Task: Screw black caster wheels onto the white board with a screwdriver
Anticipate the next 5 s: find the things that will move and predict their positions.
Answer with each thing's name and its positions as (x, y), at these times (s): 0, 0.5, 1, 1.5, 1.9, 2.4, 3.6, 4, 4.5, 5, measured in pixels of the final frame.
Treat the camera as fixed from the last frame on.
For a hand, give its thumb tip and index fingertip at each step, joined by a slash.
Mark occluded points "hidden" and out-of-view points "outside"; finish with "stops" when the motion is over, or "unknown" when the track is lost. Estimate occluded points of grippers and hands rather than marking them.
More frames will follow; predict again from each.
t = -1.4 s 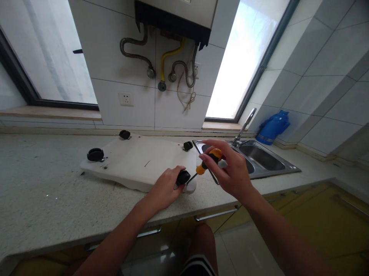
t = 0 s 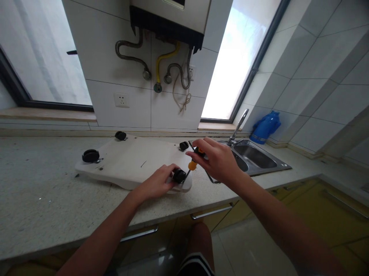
yellow and black screwdriver: (194, 163) (194, 165) (193, 165) (194, 166) (196, 168) (194, 167) (196, 168) (214, 163) (200, 181) (187, 174)
left hand: (176, 183)/(181, 175) (180, 183)/(185, 170) (178, 183)/(185, 169) (178, 180)/(183, 169) (177, 181)/(183, 169) (177, 180)/(182, 169) (177, 181)/(182, 170) (174, 180)/(181, 168) (172, 179)/(178, 170) (174, 190)/(173, 177)
right hand: (188, 154)/(192, 148) (190, 161)/(195, 153) (189, 166)/(189, 157) (188, 163)/(198, 154) (190, 164)/(204, 156) (186, 162)/(197, 150) (192, 168)/(207, 161) (218, 153)/(220, 152) (186, 182)/(188, 172) (177, 179)/(177, 171)

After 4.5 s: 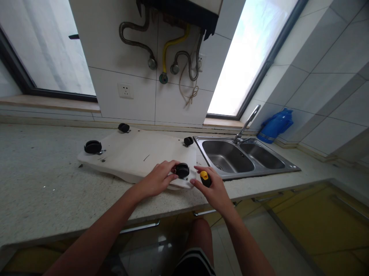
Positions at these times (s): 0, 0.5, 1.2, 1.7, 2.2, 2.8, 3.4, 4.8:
yellow and black screwdriver: (205, 179) (192, 170) (196, 169) (192, 168) (193, 167) (193, 168) (191, 165) (211, 157)
left hand: (176, 175)/(182, 166) (177, 187)/(177, 173) (176, 183)/(174, 174) (176, 183)/(174, 174) (173, 182)/(174, 178) (171, 181)/(174, 178) (172, 181)/(174, 178) (175, 183)/(173, 177)
right hand: (191, 179)/(193, 169) (181, 175)/(182, 167) (182, 176)/(186, 169) (183, 182)/(180, 169) (184, 182)/(181, 169) (180, 175)/(181, 167) (181, 177)/(180, 170) (219, 140)/(215, 151)

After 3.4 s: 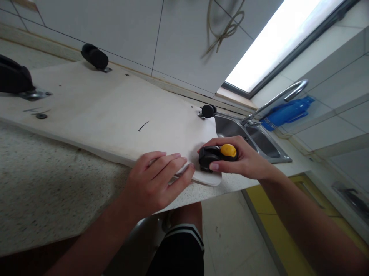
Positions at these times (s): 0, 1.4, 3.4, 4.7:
yellow and black screwdriver: (229, 153) (307, 154) (306, 162) (300, 155)
right hand: (209, 170)/(202, 156) (365, 122)/(342, 147) (338, 182)/(311, 145) (320, 170)/(299, 132)

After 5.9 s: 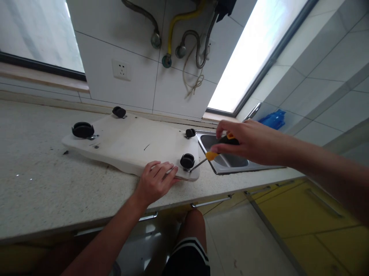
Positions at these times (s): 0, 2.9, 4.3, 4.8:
yellow and black screwdriver: (214, 152) (193, 215) hidden hidden
small metal screw: hidden (119, 172) (122, 186) (120, 191)
left hand: (178, 175)/(178, 168) (116, 173)/(122, 169) (122, 181)/(128, 186) (122, 184)/(127, 190)
right hand: (211, 146)/(220, 142) (205, 236)/(204, 212) unknown

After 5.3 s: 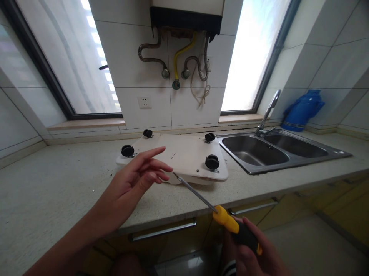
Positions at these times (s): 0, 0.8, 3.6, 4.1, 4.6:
yellow and black screwdriver: (227, 220) (291, 213) (215, 139) (222, 141) (224, 141)
small metal screw: (175, 175) (224, 180) (204, 165) (206, 165) (208, 167)
left hand: (159, 171)/(166, 150) (209, 162)/(227, 160) (215, 157)/(226, 159) stops
right hand: (237, 241)/(246, 223) (309, 224)/(323, 215) (207, 127)/(230, 130) (209, 127)/(223, 127) (214, 127)/(232, 128)

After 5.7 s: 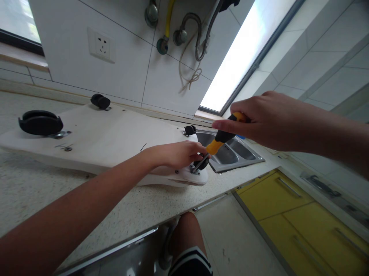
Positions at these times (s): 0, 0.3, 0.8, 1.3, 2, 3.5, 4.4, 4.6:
right hand: (213, 126)/(238, 130) (215, 138)/(218, 127) (214, 128)/(227, 127) (220, 141)/(223, 126) (219, 134)/(224, 130) (224, 129)/(237, 131) (225, 129)/(246, 140) (229, 140)/(228, 128)

